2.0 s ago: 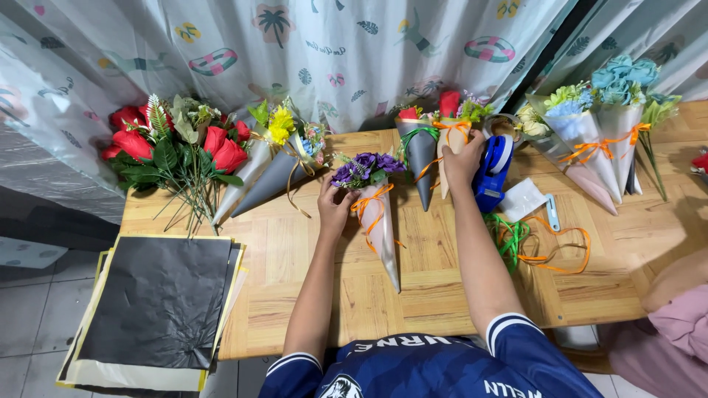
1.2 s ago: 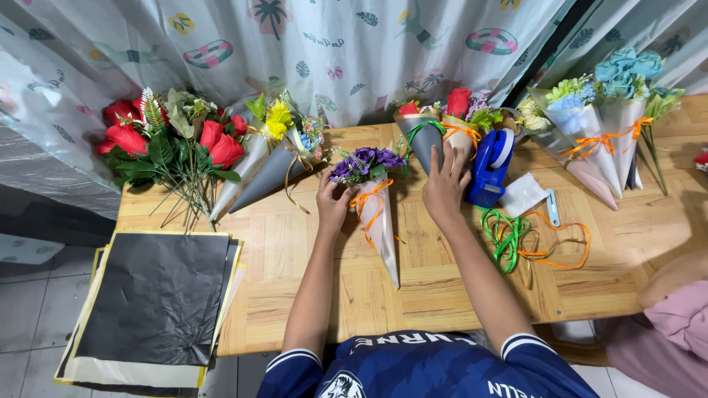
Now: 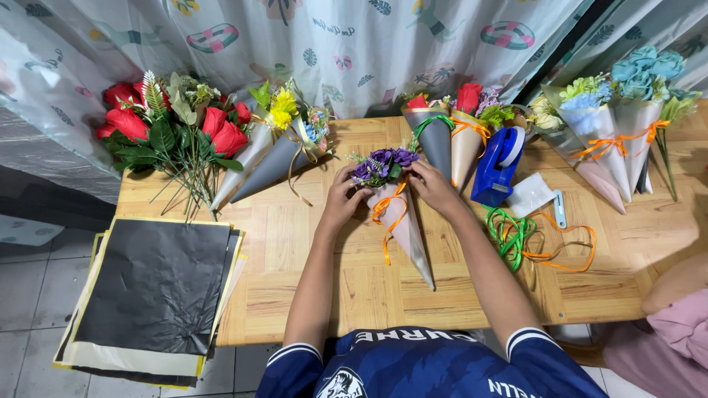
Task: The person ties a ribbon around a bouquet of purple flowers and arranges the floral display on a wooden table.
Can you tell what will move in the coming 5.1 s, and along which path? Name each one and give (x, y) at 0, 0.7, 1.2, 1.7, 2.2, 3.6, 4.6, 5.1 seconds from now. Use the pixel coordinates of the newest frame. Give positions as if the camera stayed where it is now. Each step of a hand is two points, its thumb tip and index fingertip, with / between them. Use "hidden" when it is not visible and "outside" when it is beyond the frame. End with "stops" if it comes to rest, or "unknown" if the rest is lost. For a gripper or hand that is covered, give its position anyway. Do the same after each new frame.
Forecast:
purple flower bouquet in pink cone with orange ribbon: (393, 206) (391, 211) (393, 209) (390, 207) (381, 199) (380, 193) stops
left hand: (371, 190)/(368, 186) (372, 190)/(366, 189) (376, 191)/(370, 186) (375, 188)/(368, 187) (361, 179)/(357, 181) (326, 179)/(342, 157) (334, 178)/(342, 156) (331, 177)/(348, 158)
right hand: (409, 174)/(402, 171) (411, 178)/(406, 177) (420, 179)/(409, 174) (419, 232)/(430, 223) (409, 269)/(415, 255) (425, 227)/(424, 208) (447, 233)/(449, 228) (454, 232)/(444, 222)

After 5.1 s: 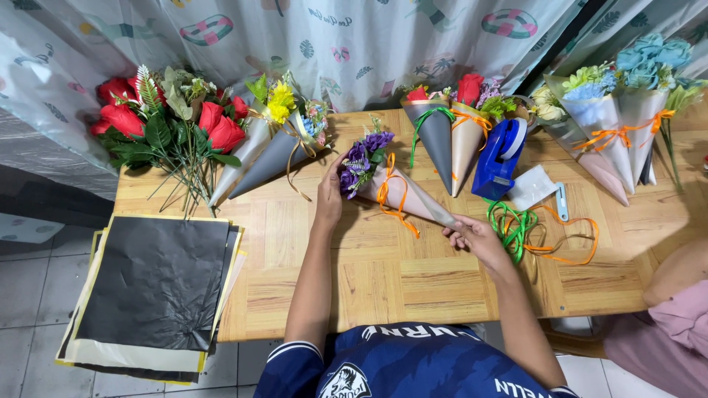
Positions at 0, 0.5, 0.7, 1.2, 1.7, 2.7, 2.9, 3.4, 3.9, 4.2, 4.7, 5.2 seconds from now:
purple flower bouquet in pink cone with orange ribbon: (386, 185) (382, 182) (388, 166) (370, 160) (368, 158) (372, 184) (373, 216) (386, 182) (376, 180) (385, 177) (394, 173) (384, 170)
left hand: (330, 171)/(347, 151) (322, 171)/(337, 150) (304, 180)/(302, 160) (336, 169)/(332, 170) (336, 163)/(329, 169) (309, 178)/(310, 141) (271, 159)/(301, 148) (321, 156)/(334, 144) (348, 178)/(356, 125) (364, 176)/(370, 142) (378, 173)/(386, 143) (346, 154)/(362, 123)
right hand: (456, 225)/(446, 215) (449, 235)/(439, 225) (437, 227)/(428, 219) (418, 222)/(411, 213) (418, 222)/(411, 212) (431, 219)/(424, 208) (423, 223)/(416, 225) (427, 220)/(420, 213) (427, 222)/(420, 211) (432, 218)/(425, 208) stops

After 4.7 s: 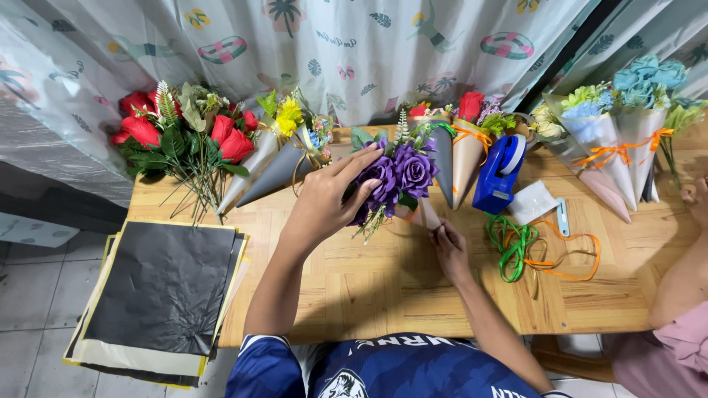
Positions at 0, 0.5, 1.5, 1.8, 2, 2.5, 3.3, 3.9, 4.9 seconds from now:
purple flower bouquet in pink cone with orange ribbon: (396, 184) (389, 182) (385, 194) (386, 191) (384, 186) (390, 194) (409, 166) (401, 173) (384, 173)
left hand: (378, 181)/(386, 153) (346, 162)/(363, 133) (314, 144)/(316, 139) (330, 172)/(335, 164) (330, 177)/(335, 164) (334, 159)/(334, 158) (362, 191)/(349, 175) (336, 180)/(336, 175) (381, 197)/(369, 188)

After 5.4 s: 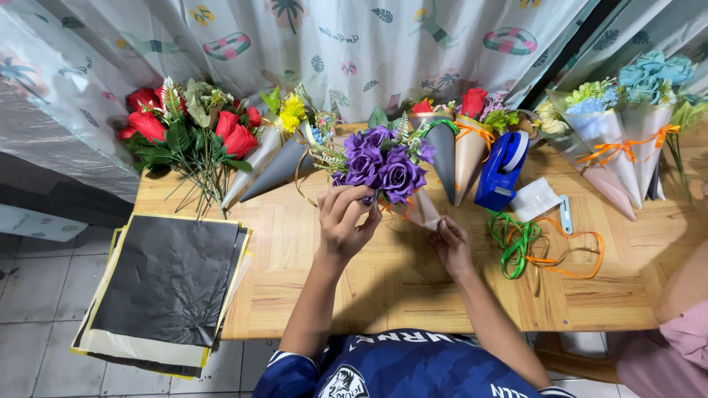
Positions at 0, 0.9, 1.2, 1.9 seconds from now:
left hand: (366, 199)/(368, 213) (368, 187)/(358, 183) (357, 183)/(360, 184) (339, 210)/(343, 197)

